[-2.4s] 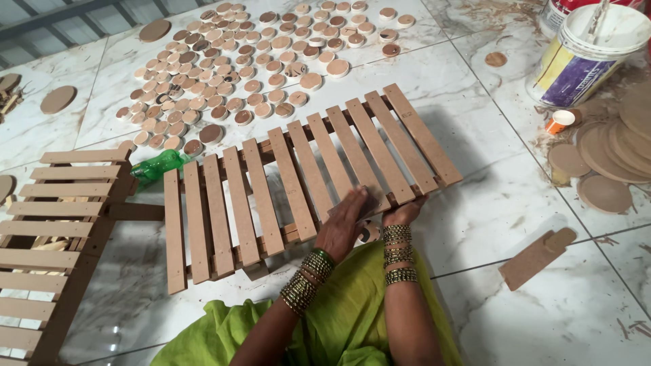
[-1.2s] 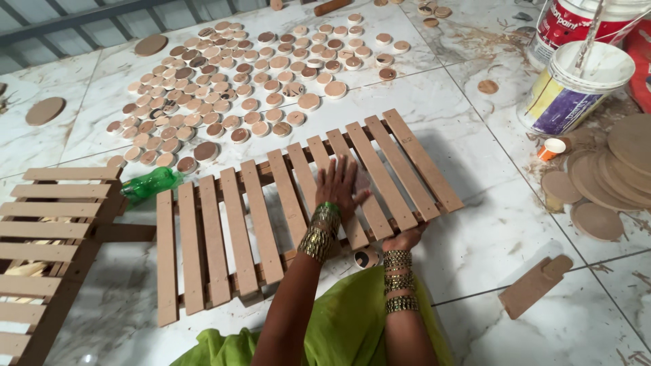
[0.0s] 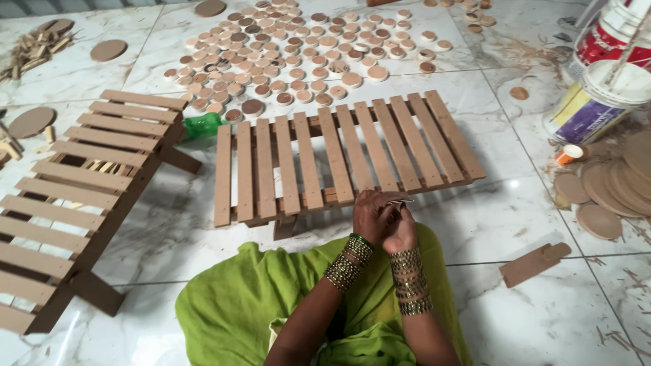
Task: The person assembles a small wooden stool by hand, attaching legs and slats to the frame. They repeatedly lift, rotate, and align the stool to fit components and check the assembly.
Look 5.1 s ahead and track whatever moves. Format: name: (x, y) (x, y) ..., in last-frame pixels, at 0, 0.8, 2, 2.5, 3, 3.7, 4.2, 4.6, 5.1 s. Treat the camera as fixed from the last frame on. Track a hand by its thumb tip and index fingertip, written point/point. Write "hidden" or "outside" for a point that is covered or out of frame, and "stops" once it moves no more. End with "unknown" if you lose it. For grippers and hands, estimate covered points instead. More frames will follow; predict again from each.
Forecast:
small brown sandpaper piece: (400, 201) (312, 242) (322, 226) (313, 227) (370, 213) (392, 205) (328, 222) (383, 208) (361, 211)
left hand: (393, 205)/(398, 196) (296, 230)/(292, 204) (281, 223)/(265, 197) (281, 215)/(252, 193) (281, 214)/(253, 192) (281, 212)/(254, 191) (280, 211)/(246, 188) (197, 216)/(216, 210) (218, 206)/(224, 209)
right hand: (404, 195)/(387, 190) (332, 219)/(326, 221) (328, 201)/(321, 201) (318, 209)/(316, 202) (365, 204)/(362, 202) (390, 182)/(394, 168) (325, 212)/(329, 198) (382, 199)/(387, 186) (352, 205)/(358, 193)

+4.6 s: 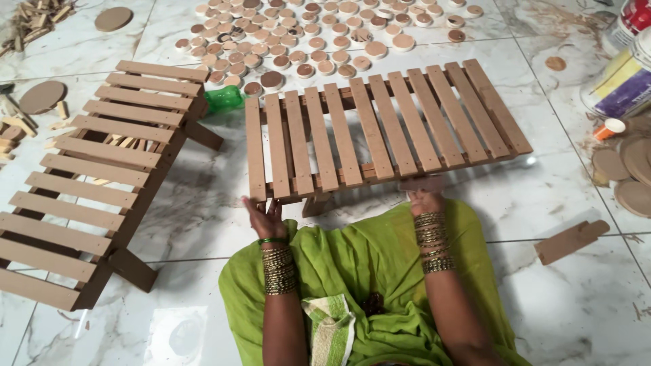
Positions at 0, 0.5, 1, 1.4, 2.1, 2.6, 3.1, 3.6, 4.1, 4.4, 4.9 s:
slatted wooden stool with three legs: (381, 130) (381, 130) (369, 140) (372, 141) (372, 141) (376, 119) (384, 111) (383, 130) (378, 137) stops
small brown sandpaper piece: (421, 184) (397, 188) (484, 173) (499, 169) (492, 195) (498, 162) (510, 127) (524, 127) (511, 123) (472, 138) (385, 162)
left hand: (236, 192)/(251, 186) (257, 182)/(261, 186) (259, 188)/(260, 189) (257, 192)/(261, 191) (252, 183)/(247, 176) (316, 193)/(277, 166) (301, 167)/(287, 161) (302, 180)/(290, 195) (298, 170)/(289, 188) stops
right hand: (421, 175)/(424, 162) (389, 181)/(392, 169) (484, 163)/(484, 150) (519, 157)/(513, 144) (521, 177)/(478, 188) (525, 140)/(523, 136) (533, 103)/(533, 103) (538, 101)/(543, 96) (519, 110)/(519, 107) (462, 126)/(467, 128) (378, 141)/(383, 151)

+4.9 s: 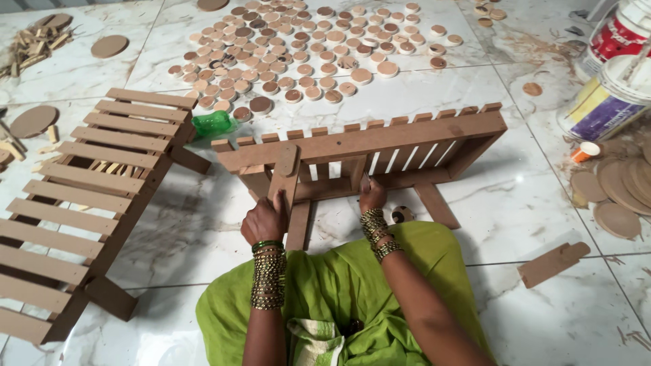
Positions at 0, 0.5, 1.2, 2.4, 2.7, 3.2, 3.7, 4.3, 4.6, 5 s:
small brown sandpaper piece: (366, 184) (337, 189) (332, 178) hidden hidden hidden (351, 172) hidden hidden hidden
right hand: (358, 164)/(363, 173) (341, 175)/(340, 173) (350, 165)/(355, 164) (300, 178)/(294, 164) (307, 189)/(301, 172) (308, 191)/(308, 188) (357, 183)/(353, 168) (393, 182)/(390, 181) (397, 170)/(399, 173) (371, 190)/(372, 188)

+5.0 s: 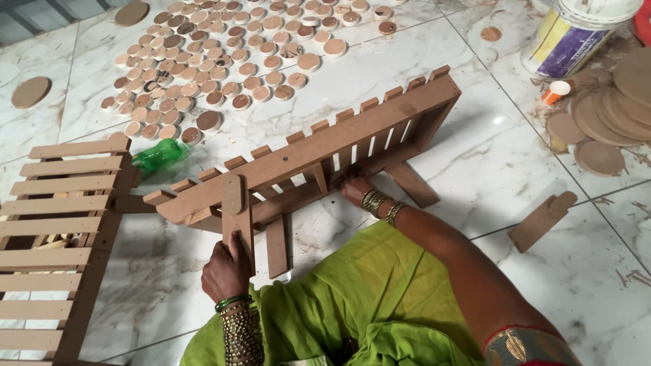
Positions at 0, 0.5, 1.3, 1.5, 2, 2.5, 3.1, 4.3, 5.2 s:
slatted wooden stool with three legs: (315, 165) (312, 165) (310, 166) (309, 165) (311, 159) (314, 161) (315, 158) (316, 164) (307, 128)
small brown sandpaper piece: hidden hidden (446, 97) (351, 136) (291, 162) (326, 134) (259, 166) (304, 199) (327, 204)
left hand: (233, 233)/(233, 252) (232, 233)/(230, 251) (232, 228)/(231, 246) (233, 227)/(232, 247) (235, 217)/(232, 235) (241, 214)/(239, 234) (230, 221)/(236, 223) (269, 230)/(233, 201) (201, 149)/(214, 126)
right hand: (341, 188)/(342, 185) (384, 177)/(382, 175) (447, 106)/(440, 94) (356, 150)/(342, 138) (293, 171)/(277, 156) (318, 144)/(314, 133) (263, 178)/(246, 164) (314, 199)/(314, 197) (326, 194)/(332, 195)

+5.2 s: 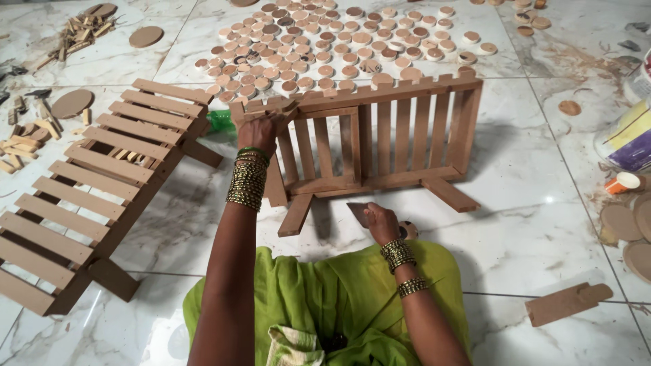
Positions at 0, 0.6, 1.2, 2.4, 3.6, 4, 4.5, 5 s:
slatted wooden stool with three legs: (366, 137) (345, 141) (330, 144) (329, 146) (318, 147) (310, 157) (314, 158) (347, 170)
small brown sandpaper piece: (359, 212) (357, 214) (340, 228) (340, 242) hidden hidden hidden hidden
left hand: (271, 125)/(288, 110) (275, 135)/(281, 123) (298, 144)/(296, 147) (295, 142)/(292, 143) (280, 195)/(256, 210) (295, 212)/(270, 204) (322, 225)/(273, 184) (323, 246)/(298, 189)
right hand: (361, 203)/(367, 207) (358, 200)/(365, 205) (333, 239)/(321, 232) (342, 260)/(326, 241) (312, 209)/(309, 204) (304, 198)/(303, 198) (304, 200)/(303, 200) (315, 212)/(315, 211)

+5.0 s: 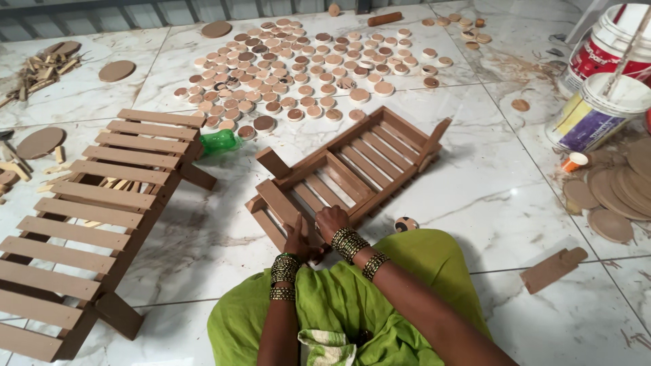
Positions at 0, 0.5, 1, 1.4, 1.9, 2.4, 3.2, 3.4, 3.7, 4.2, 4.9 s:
slatted wooden stool with three legs: (346, 178) (363, 182) (361, 180) (360, 176) (361, 179) (359, 180) (359, 181) (358, 182) (356, 182) (365, 184) (374, 172)
small brown sandpaper piece: hidden hidden hidden (338, 207) (344, 223) (340, 226) hidden hidden hidden (420, 212) (376, 232)
left hand: (332, 252)/(299, 202) (336, 244)/(309, 196) (341, 233)/(329, 214) (335, 219)/(326, 213) (336, 220)/(328, 212) (334, 222)/(329, 215) (335, 223)/(328, 210) (333, 223)/(324, 210) (323, 213)/(321, 210) (334, 207)/(327, 200) (331, 162)/(324, 155)
right hand: (320, 221)/(320, 220) (321, 223)/(319, 222) (310, 225)/(311, 211) (328, 210)/(328, 197) (342, 223)/(341, 212) (331, 233)/(333, 216) (361, 231)/(345, 225) (365, 227)/(346, 221) (359, 216)/(345, 208) (422, 206)/(419, 194) (367, 214)/(369, 213)

